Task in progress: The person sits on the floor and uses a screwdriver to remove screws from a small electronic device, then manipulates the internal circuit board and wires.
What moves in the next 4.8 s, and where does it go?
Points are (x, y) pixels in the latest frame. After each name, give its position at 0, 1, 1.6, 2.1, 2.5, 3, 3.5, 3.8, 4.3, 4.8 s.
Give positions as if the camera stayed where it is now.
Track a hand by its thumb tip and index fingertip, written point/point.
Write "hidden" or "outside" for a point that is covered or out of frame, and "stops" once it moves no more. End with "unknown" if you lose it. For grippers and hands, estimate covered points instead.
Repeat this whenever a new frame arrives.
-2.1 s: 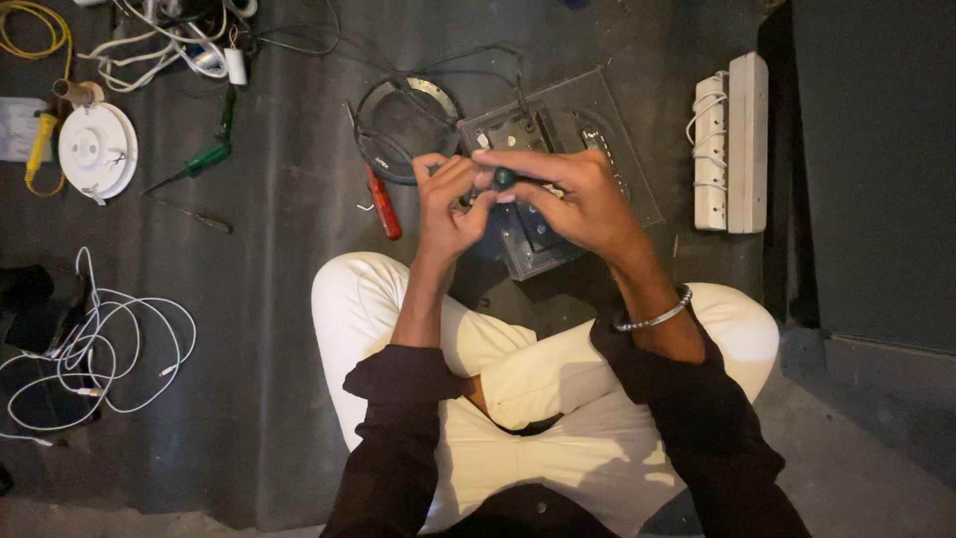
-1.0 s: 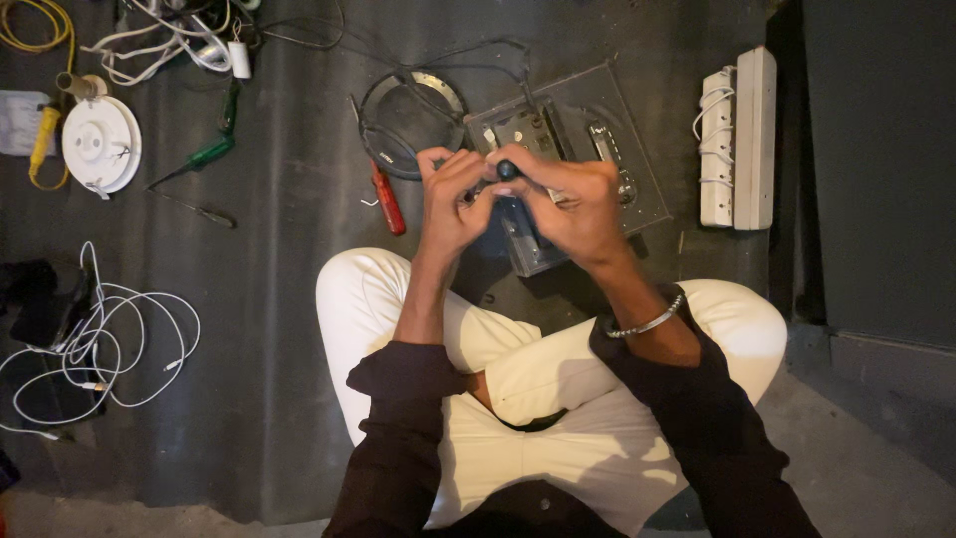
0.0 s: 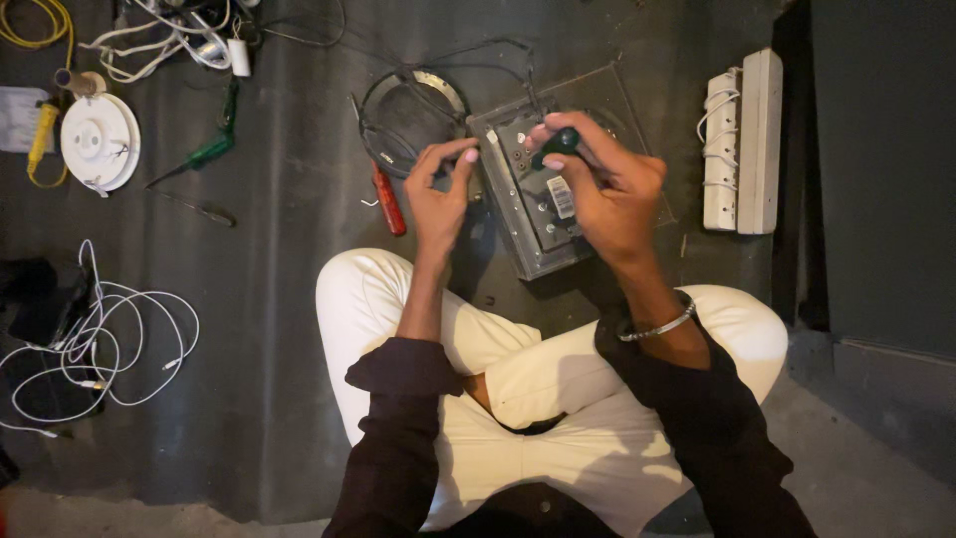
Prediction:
green-handled screwdriver: (556, 146) (510, 174) (512, 175) (515, 172) (516, 172) (519, 168) (529, 172) (509, 169) (517, 174) (521, 173)
left hand: (472, 154)/(470, 142) (520, 202)/(509, 180) (508, 186)/(503, 172) (512, 186)/(505, 165) (512, 190)/(504, 173) (513, 189)/(503, 175) (513, 191)/(512, 175) (503, 189)/(505, 165) (509, 192)/(510, 171) (500, 192)/(508, 161)
right hand: (558, 152)/(555, 111) (523, 174)/(512, 151) (518, 192)/(494, 168) (530, 188)/(503, 152) (528, 182)/(502, 152) (531, 176)/(510, 148) (517, 180)/(526, 155) (518, 184)/(516, 138) (521, 186)/(499, 154) (532, 178)/(511, 149)

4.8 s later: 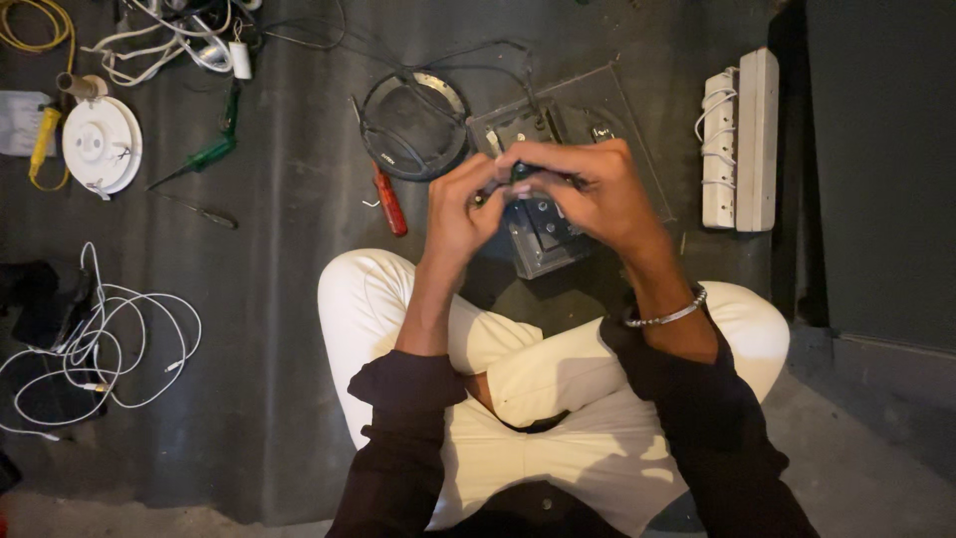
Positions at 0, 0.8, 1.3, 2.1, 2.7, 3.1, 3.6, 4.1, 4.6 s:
green-handled screwdriver: (520, 172) (516, 176) (524, 170) (558, 153) (571, 148) (555, 152) stops
left hand: (499, 191)/(506, 160) (500, 189)/(505, 161) (509, 187)/(507, 162) (461, 206)/(462, 202) (461, 178)/(459, 173) (486, 171)/(484, 163) (488, 172)/(485, 164) (489, 172)/(484, 166) (498, 175)/(495, 164)
right hand: (531, 177)/(509, 148) (532, 182)/(511, 153) (534, 175)/(520, 144) (566, 150)/(579, 110) (575, 146)/(589, 108) (568, 152)/(583, 123) (565, 155)/(581, 124) (566, 157)/(582, 127) (555, 164)/(568, 127)

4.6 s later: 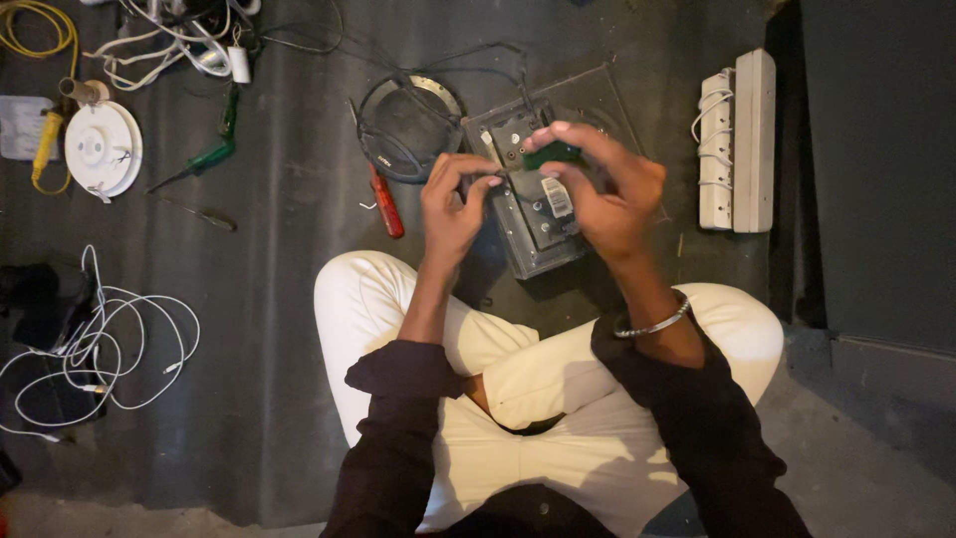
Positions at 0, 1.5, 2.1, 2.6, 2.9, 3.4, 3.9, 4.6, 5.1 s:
green-handled screwdriver: (542, 155) (581, 121) (590, 126) (578, 134) (577, 132) (577, 133) (588, 131) (587, 126) (576, 132)
left hand: (493, 176)/(490, 166) (562, 167)/(563, 156) (558, 162)/(566, 146) (554, 166)/(563, 148) (555, 166)/(563, 149) (553, 167)/(561, 153) (564, 164)/(565, 144) (560, 164)/(565, 148) (556, 162)/(556, 150)
right hand: (546, 164)/(557, 127) (577, 127)/(588, 83) (575, 128)/(606, 102) (573, 136)/(582, 115) (566, 139)/(580, 118) (571, 145)/(587, 127) (569, 139)/(598, 116) (571, 135)/(611, 109) (578, 144)/(576, 118)

